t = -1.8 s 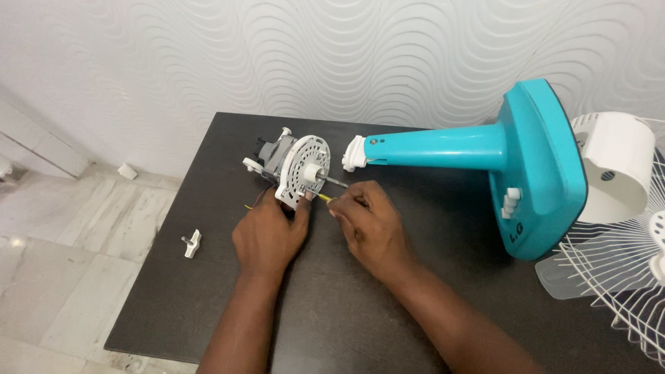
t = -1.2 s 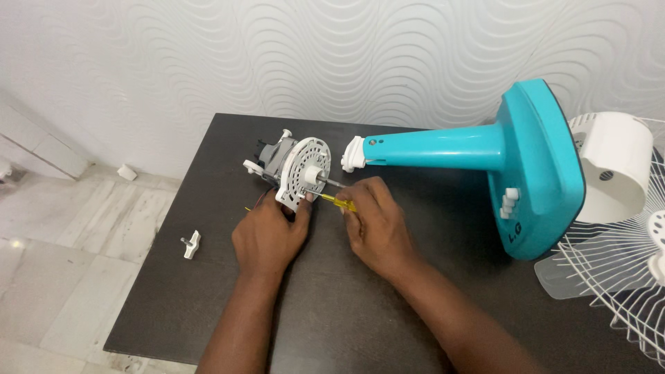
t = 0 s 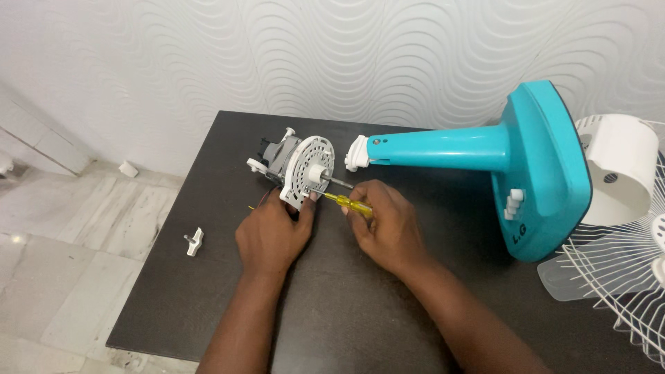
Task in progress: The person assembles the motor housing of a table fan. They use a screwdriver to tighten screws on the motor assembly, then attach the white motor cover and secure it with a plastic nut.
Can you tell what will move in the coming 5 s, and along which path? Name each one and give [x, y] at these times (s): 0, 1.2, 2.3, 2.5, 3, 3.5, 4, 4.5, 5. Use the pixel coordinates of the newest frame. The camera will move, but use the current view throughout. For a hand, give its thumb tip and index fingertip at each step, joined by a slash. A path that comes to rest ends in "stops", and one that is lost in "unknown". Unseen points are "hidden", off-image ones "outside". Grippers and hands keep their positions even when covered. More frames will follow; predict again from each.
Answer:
right hand: [345, 209]/[355, 196] [342, 206]/[356, 210] [347, 203]/[363, 207] [348, 202]/[362, 205] [349, 205]/[369, 218] [349, 197]/[367, 214] [349, 199]/[369, 221] [347, 202]/[366, 212] [343, 208]/[359, 203]

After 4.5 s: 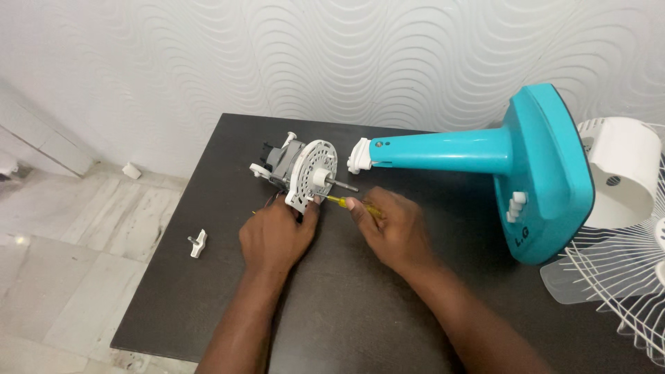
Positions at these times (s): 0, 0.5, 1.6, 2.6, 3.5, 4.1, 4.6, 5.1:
right hand: [348, 204]/[367, 215] [344, 210]/[360, 206] [350, 197]/[369, 224] [343, 203]/[350, 210] [342, 203]/[361, 218] [340, 216]/[346, 202] [339, 214]/[345, 202] [341, 218]/[351, 211]

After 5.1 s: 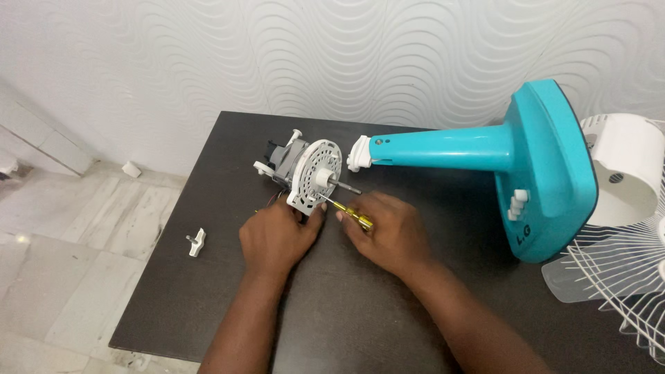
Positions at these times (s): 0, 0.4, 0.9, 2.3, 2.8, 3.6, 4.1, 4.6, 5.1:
yellow screwdriver: [346, 210] [366, 211] [380, 209] [380, 205] [376, 204] [382, 205] [389, 213] stops
fan motor with white round plate: [306, 171] [307, 169] [313, 172] [320, 177] [327, 181] [318, 179] [295, 171] [297, 171] [305, 173]
left hand: [322, 209]/[298, 214] [322, 203]/[297, 216] [327, 204]/[302, 215] [333, 208]/[308, 220] [339, 216]/[315, 229] [322, 211]/[302, 218] [303, 201]/[283, 215] [304, 201]/[285, 217] [317, 207]/[297, 217]
right hand: [342, 216]/[352, 209] [370, 220]/[379, 215] [381, 220]/[394, 211] [379, 217]/[394, 209] [379, 215]/[393, 208] [387, 208]/[390, 194] [401, 181]/[409, 186] [415, 171]/[420, 183] [407, 179]/[415, 189]

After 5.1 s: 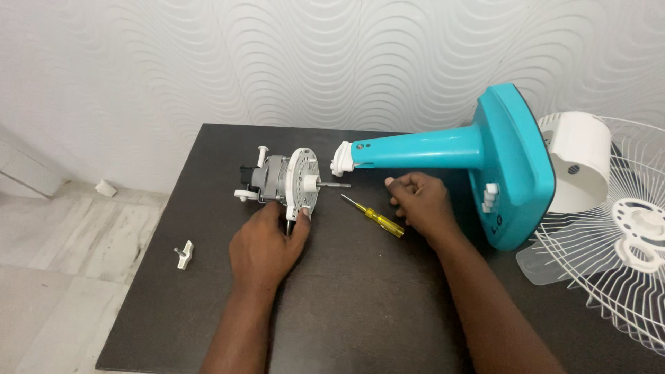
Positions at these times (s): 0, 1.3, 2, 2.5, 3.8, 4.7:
white plastic motor cover: [578, 162] [578, 162] [578, 162] [578, 162] [590, 180] outside
left hand: [303, 214]/[283, 225] [373, 223]/[358, 232] [475, 214]/[461, 210] [475, 223]/[464, 217] [531, 272]/[554, 253] [539, 277]/[539, 260]
right hand: [388, 183]/[395, 191] [427, 238]/[427, 234] [459, 231]/[464, 225] [512, 240]/[516, 238] [613, 211]/[633, 197] outside

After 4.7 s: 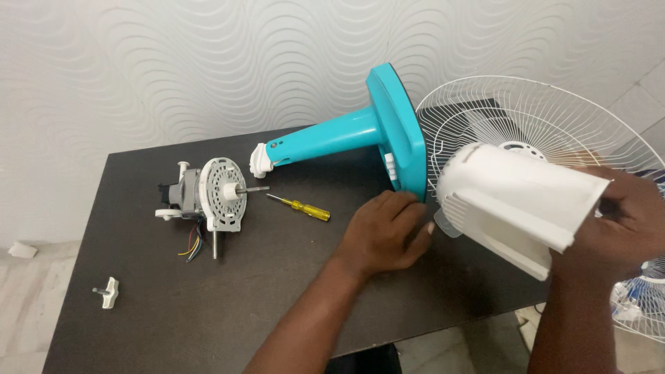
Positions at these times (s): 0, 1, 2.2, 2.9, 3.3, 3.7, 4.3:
white plastic motor cover: [516, 208] [342, 231] [217, 207] [141, 239] [148, 241] [147, 243] [160, 252]
left hand: [428, 226]/[424, 211] [286, 219]/[285, 205] [167, 239]/[146, 187] [58, 244]/[69, 210] [48, 236]/[70, 212] [46, 233]/[86, 209] [67, 233]/[79, 219]
right hand: [582, 183]/[576, 187] [399, 201]/[393, 198] [283, 171]/[271, 166] [214, 253]/[198, 221] [220, 252]/[197, 227] [242, 212]/[249, 188] [256, 200]/[256, 194]

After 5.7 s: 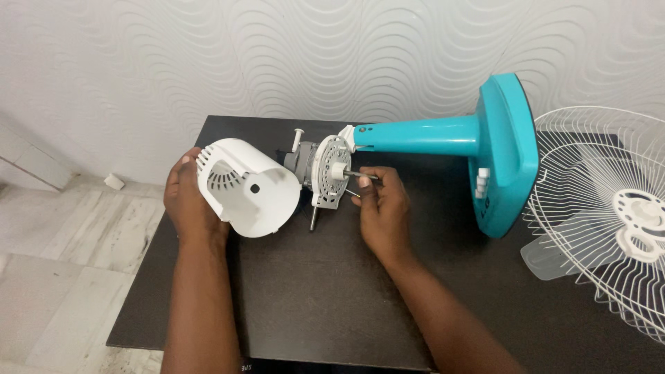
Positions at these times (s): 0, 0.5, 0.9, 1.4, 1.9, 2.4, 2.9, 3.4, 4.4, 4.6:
fan motor with white round plate: [320, 169] [321, 170] [319, 173] [317, 170] [314, 172] [318, 174] [307, 183] [321, 176] [318, 196] [321, 196]
white plastic motor cover: [247, 187] [249, 184] [254, 186] [253, 187] [250, 189] [232, 176] [230, 168] [233, 162] [244, 166] [253, 169]
left hand: [188, 159]/[200, 152] [184, 163]/[207, 153] [196, 156]/[193, 146] [206, 166]/[204, 148] [224, 189]/[210, 143] [196, 178]/[172, 159] [199, 176]/[169, 157] [205, 174]/[176, 161] [238, 171]/[188, 153] [246, 174]/[202, 161]
right hand: [361, 177]/[362, 172] [364, 174]/[361, 174] [361, 174]/[356, 177] [355, 178]/[351, 181] [344, 182]/[352, 199] [353, 176]/[352, 169] [325, 209]/[355, 223] [357, 185]/[358, 204] [370, 173]/[355, 171] [374, 168]/[363, 182]

